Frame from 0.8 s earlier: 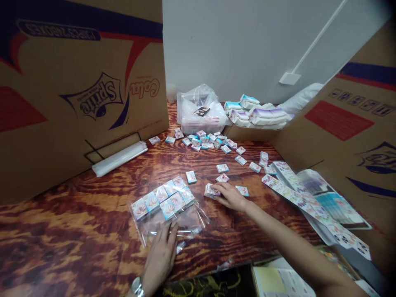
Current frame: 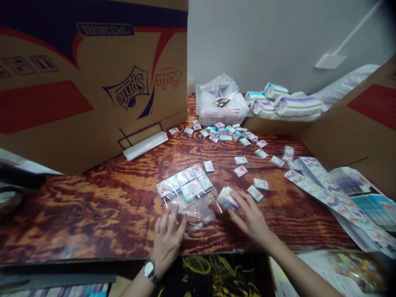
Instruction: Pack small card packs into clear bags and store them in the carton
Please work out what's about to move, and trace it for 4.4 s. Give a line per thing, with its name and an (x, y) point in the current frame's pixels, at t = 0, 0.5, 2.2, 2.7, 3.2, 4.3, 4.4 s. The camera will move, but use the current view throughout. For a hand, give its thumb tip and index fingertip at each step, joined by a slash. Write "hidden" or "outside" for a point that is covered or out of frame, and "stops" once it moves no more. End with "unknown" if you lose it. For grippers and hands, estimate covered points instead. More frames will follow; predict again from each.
stack of purple and white card packs: (227, 199) (184, 212) (180, 198) stops
stack of blue and white card packs: (255, 193) (255, 193) (262, 182) (244, 154) (253, 164) (246, 191) (248, 191)
left hand: (179, 228)/(186, 216) (170, 220)/(176, 202) (173, 223)/(181, 210) unknown
right hand: (233, 210)/(230, 193) (187, 226)/(181, 209) (263, 189)/(257, 178) (245, 163)/(240, 153) (252, 168)/(250, 156) (247, 194)/(247, 181) (249, 194)/(249, 181)

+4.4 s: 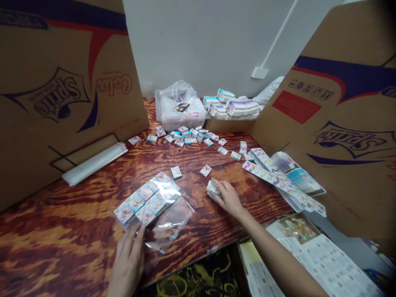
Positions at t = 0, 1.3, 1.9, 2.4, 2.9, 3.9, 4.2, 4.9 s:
stack of blue and white card packs: (213, 189) (216, 194) (215, 195) (149, 246) (137, 242) (133, 243) (132, 245) (129, 247)
left hand: (140, 244)/(145, 225) (142, 252)/(146, 233) (144, 253)/(148, 237) (137, 257)/(140, 236) (135, 260)/(133, 245) (135, 259)/(127, 250) (132, 261)/(125, 250) (123, 255)/(127, 253)
right hand: (214, 192)/(213, 179) (222, 201)/(217, 190) (219, 203)/(216, 191) (163, 250)/(149, 242) (154, 243)/(136, 236) (147, 248)/(135, 237) (145, 252)/(137, 240) (149, 251)/(135, 248)

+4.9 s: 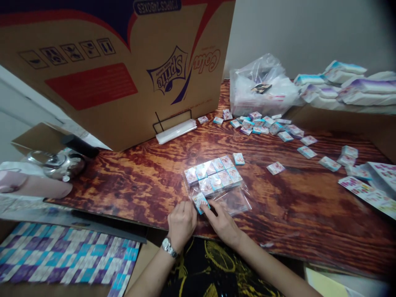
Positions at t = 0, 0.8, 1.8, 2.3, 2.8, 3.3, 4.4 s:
clear bag of card packs: (217, 183) (216, 184) (213, 185) (210, 184) stops
stack of blue and white card packs: (200, 202) (198, 200) (193, 191) (191, 189) (191, 189) (191, 189) hidden
left hand: (192, 206)/(193, 206) (188, 204)/(192, 205) (192, 220)/(188, 203) (215, 234)/(217, 218) (229, 233)/(227, 216) (241, 235)/(237, 212) (193, 215)/(185, 211)
right hand: (210, 214)/(200, 206) (205, 214)/(198, 202) (199, 210)/(194, 207) (213, 210)/(206, 206) (217, 205)/(212, 203) (223, 195)/(218, 190) (190, 228)/(192, 224)

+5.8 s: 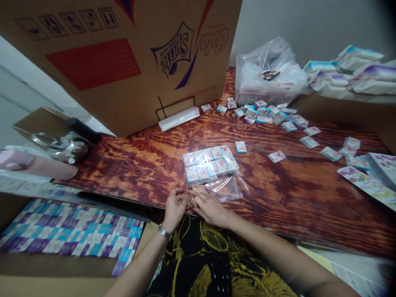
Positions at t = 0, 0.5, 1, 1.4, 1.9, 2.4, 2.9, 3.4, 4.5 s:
clear bag of card packs: (212, 170) (207, 172) (207, 171) (208, 170) (207, 169) (209, 166) (208, 165) (208, 165) (207, 161)
thin adhesive backing strip: (192, 198) (392, 227) hidden hidden hidden hidden hidden hidden hidden
left hand: (190, 198)/(184, 192) (189, 198)/(181, 191) (181, 204)/(182, 192) (188, 200)/(201, 194) (191, 196)/(202, 193) (189, 187)/(195, 184) (191, 172)/(189, 174) (189, 168)/(185, 171) (198, 168)/(198, 159)
right hand: (195, 207)/(197, 207) outside unknown

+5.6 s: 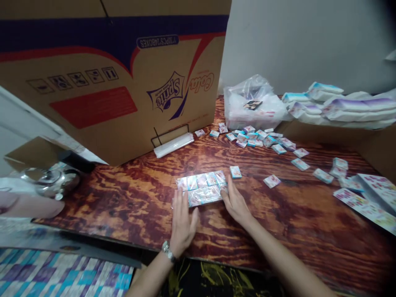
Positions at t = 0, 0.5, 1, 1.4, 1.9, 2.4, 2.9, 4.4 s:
clear bag of card packs: (202, 189) (198, 193) (210, 195) stops
left hand: (195, 208)/(187, 189) (197, 209)/(191, 192) (269, 266)/(274, 245) outside outside outside outside outside
right hand: (223, 191)/(229, 174) (223, 197)/(231, 182) outside outside outside unknown

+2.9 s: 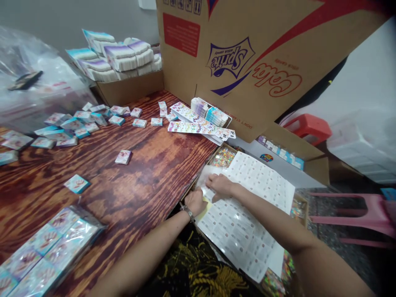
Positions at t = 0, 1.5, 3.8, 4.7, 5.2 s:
clear bag of card packs: (49, 252) (49, 252) outside outside hidden
small white label sticker: (209, 193) (232, 174) hidden hidden hidden
right hand: (214, 201)/(209, 188) (232, 176)/(229, 177) outside outside (40, 285)/(33, 288)

